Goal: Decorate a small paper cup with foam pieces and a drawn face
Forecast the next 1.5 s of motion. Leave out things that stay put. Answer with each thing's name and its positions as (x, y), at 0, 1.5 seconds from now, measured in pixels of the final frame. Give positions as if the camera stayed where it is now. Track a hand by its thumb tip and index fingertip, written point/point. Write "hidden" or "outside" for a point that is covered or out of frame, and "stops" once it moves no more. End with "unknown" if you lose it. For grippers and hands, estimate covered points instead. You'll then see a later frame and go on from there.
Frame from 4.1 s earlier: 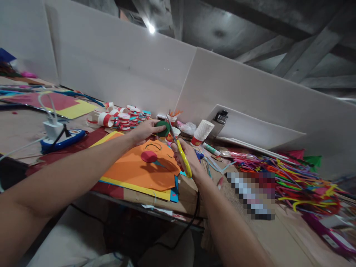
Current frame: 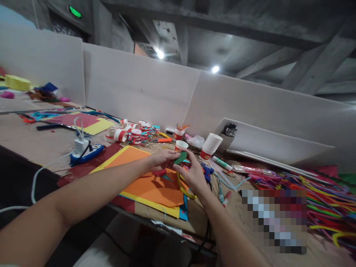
left hand: (182, 154)/(183, 159) (139, 132)/(136, 126)

